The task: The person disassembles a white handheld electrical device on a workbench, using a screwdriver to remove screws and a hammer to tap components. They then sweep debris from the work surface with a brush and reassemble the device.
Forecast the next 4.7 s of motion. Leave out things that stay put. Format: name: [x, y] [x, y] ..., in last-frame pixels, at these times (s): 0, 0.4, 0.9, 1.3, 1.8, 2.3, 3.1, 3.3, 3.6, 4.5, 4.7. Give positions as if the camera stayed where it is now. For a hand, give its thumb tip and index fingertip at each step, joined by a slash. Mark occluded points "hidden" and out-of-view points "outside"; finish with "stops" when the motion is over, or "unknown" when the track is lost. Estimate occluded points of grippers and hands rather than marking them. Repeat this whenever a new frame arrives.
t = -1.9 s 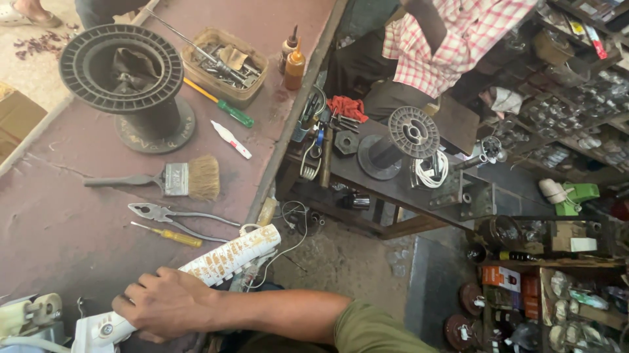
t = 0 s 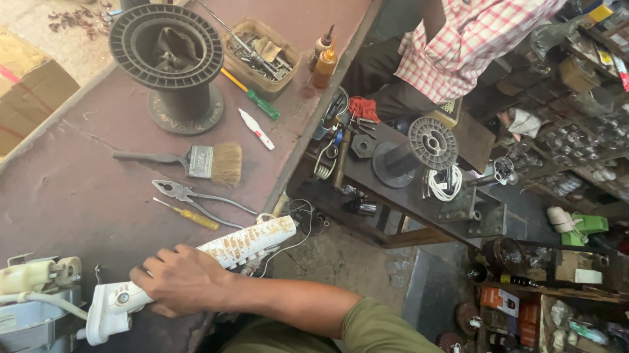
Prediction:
white plastic fan stand housing: [197, 267] [202, 267] [191, 269] [196, 267] [190, 276] [197, 266] [192, 288] [179, 289] [166, 298] [215, 292] [203, 317]
grey metal fan motor: [37, 314] [40, 319] [12, 325] [41, 318] [32, 334] [5, 322] [14, 324] outside outside [25, 349] outside
left hand: [39, 275]/[50, 258] [29, 266]/[43, 253] outside/[15, 309] [6, 344]/[18, 332] outside outside outside outside outside outside outside
right hand: [156, 303]/[149, 274] [159, 304]/[149, 275] [158, 306]/[144, 273] [153, 310]/[138, 273] [161, 311]/[141, 276] [153, 302]/[127, 271] [158, 316]/[122, 284] [165, 318]/[122, 283] [167, 326]/[122, 288] [160, 324]/[138, 300] [164, 341]/[143, 316]

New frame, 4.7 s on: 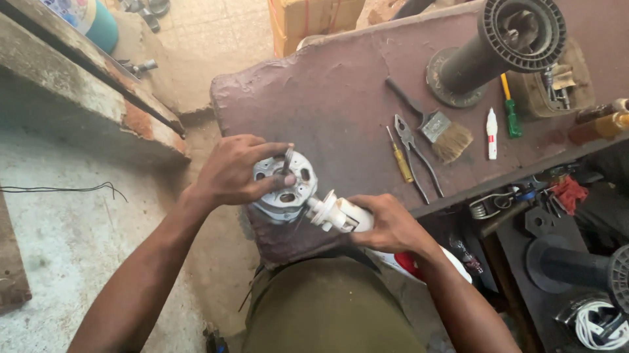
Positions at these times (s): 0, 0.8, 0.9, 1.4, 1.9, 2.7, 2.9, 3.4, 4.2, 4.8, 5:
white plastic fan stand housing: [388, 240] [386, 232] [382, 229] [333, 209] [324, 208] [367, 208] [374, 211] [377, 228] [398, 222] [389, 235] [381, 242]
grey metal fan motor: [284, 184] [302, 184] [301, 181] [297, 170] [300, 169] [305, 168] [302, 171] [299, 175] [311, 165] [295, 174] [291, 175]
left hand: [284, 182]/[284, 151] [308, 150]/[302, 143] [287, 151]/[287, 146] [254, 229]/[244, 222] [263, 227]/[248, 222] [265, 226]/[250, 219] [263, 227]/[249, 221] [280, 214]/[256, 192] [346, 161]/[344, 162] [224, 191]/[203, 180] [305, 227]/[320, 195]
right hand: [354, 231]/[347, 204] [348, 215]/[354, 187] [347, 213]/[353, 186] [349, 207]/[354, 179] [337, 201]/[349, 169] [348, 214]/[361, 188] [344, 218]/[356, 195] [345, 225]/[359, 199] [346, 227]/[360, 199] [347, 229]/[352, 196] [354, 231]/[358, 204]

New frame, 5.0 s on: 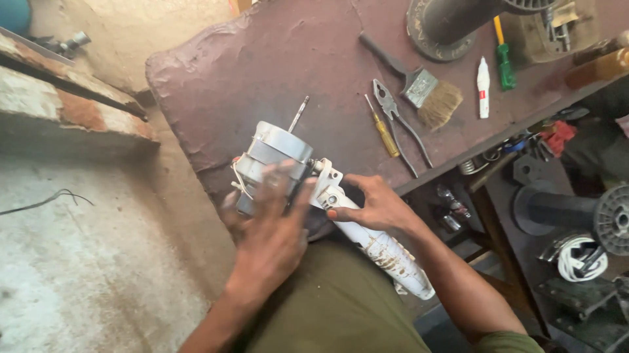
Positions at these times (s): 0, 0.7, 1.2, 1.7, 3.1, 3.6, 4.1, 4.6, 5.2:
white plastic fan stand housing: [374, 238] [368, 251] stops
grey metal fan motor: [272, 164] [277, 164] [274, 162] [261, 161] [272, 178] stops
small yellow screwdriver: [383, 129] [377, 129] [364, 190] [345, 183] [349, 199] [352, 197] [351, 194] [350, 191] hidden
left hand: [292, 221]/[304, 186] [319, 188]/[334, 158] [311, 185]/[329, 157] [309, 181]/[327, 154] [315, 197]/[323, 182] [315, 196]/[323, 181] [315, 195]/[322, 184] [316, 196]/[322, 185] [308, 201]/[314, 193]
right hand: [347, 218]/[349, 186] [378, 145]/[387, 131] [369, 200]/[365, 182] [359, 205]/[361, 200] [349, 206]/[358, 193] [352, 208]/[373, 211] [357, 206]/[367, 202] [350, 201]/[366, 197] [353, 218]/[356, 206]

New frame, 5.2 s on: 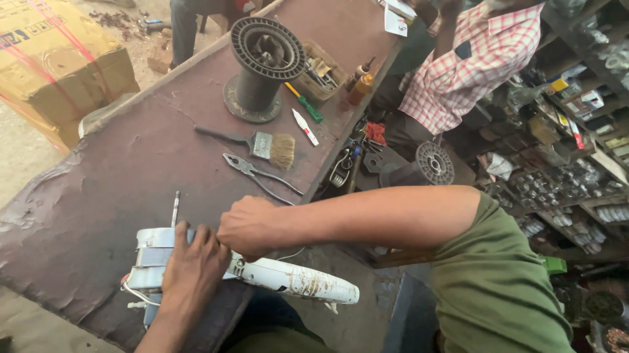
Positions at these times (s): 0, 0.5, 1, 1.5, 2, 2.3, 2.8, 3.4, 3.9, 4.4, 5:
white plastic fan stand housing: [291, 279] [291, 279] [291, 279] [282, 284] [270, 285] [273, 284] [274, 285] [276, 284] [284, 274] [281, 274] [289, 264]
grey metal fan motor: [164, 260] [163, 260] [156, 267] [153, 260] [153, 262] [158, 257] [158, 255] [149, 261] [148, 257] [165, 244] [161, 242]
left hand: [212, 262]/[214, 252] [210, 267]/[218, 251] [209, 266]/[219, 238] [210, 266]/[207, 226] [188, 266]/[190, 239] [213, 274]/[195, 238] [212, 278]/[193, 240] [201, 282]/[182, 247] [203, 278]/[183, 243] [224, 270]/[204, 228] [203, 259]/[200, 207]
right hand: [257, 250]/[254, 239] [234, 242]/[241, 237] [245, 206]/[243, 197] [237, 259]/[227, 216] [239, 291]/[222, 227] [239, 285]/[222, 225] [241, 284]/[224, 227] [242, 286]/[226, 226] [238, 279]/[225, 229] [238, 274]/[225, 222] [232, 276]/[222, 228]

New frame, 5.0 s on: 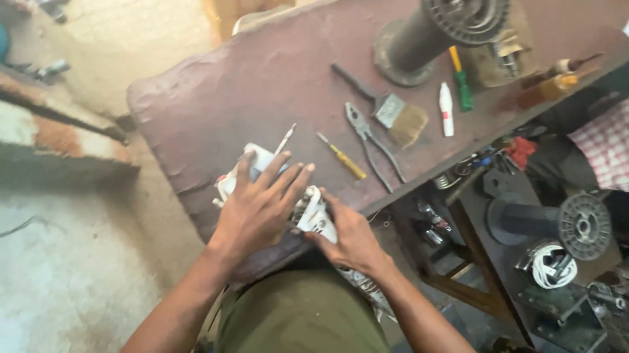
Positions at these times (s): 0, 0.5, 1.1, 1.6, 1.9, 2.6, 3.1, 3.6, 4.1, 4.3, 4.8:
white plastic fan stand housing: [349, 258] [334, 260] [335, 262] [332, 259] [332, 258] [349, 273] [355, 279] [354, 271] [348, 267] [342, 266] [347, 274]
grey metal fan motor: [258, 178] [246, 180] [248, 185] [251, 187] [249, 186] [249, 186] [241, 186] [237, 183] stops
left hand: [282, 213]/[306, 166] [271, 225]/[285, 173] [269, 188]/[272, 158] [265, 174]/[264, 156] [264, 173]/[264, 155] [271, 196]/[274, 173] [281, 193]/[278, 190] [199, 163]/[197, 158] [47, 162]/[15, 136] [123, 140]/[97, 112] [278, 157]/[266, 155]
right hand: [298, 242]/[312, 195] [299, 239]/[314, 191] [297, 239]/[312, 190] [297, 235]/[313, 185] [294, 239]/[310, 184] [298, 236]/[299, 192] [296, 235]/[294, 194] [298, 238]/[295, 193] [295, 231]/[292, 196] [297, 227]/[291, 197] [299, 235]/[291, 187]

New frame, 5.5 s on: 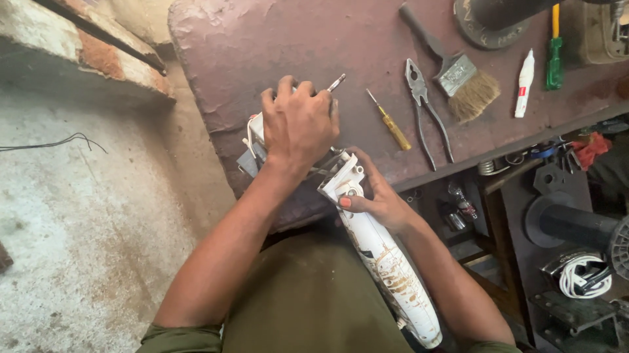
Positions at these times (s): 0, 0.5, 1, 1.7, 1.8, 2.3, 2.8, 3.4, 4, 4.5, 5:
white plastic fan stand housing: [383, 253] [388, 254] [387, 247] [391, 244] [391, 246] [392, 241] [391, 247] [396, 248] [390, 251] [403, 254] [410, 245]
grey metal fan motor: [287, 135] [295, 137] [297, 139] [289, 133] [289, 134] [289, 122] [289, 125] [284, 129] [282, 132] [278, 128] [279, 119]
left hand: [333, 103]/[322, 103] [336, 117]/[323, 86] [327, 148]/[305, 90] [319, 135]/[299, 96] [318, 135]/[298, 95] [334, 124]/[323, 92] [333, 123]/[318, 106] [330, 127]/[317, 108] [327, 129]/[311, 110] [279, 89]/[262, 96] [256, 140]/[285, 75]
right hand: [345, 201]/[347, 149] [345, 200]/[345, 149] [352, 175]/[335, 154] [348, 190]/[343, 145] [348, 191]/[345, 145] [351, 194]/[348, 141] [347, 198]/[352, 146] [345, 203]/[349, 150] [347, 207]/[352, 154] [357, 212]/[368, 158] [364, 192]/[370, 141]

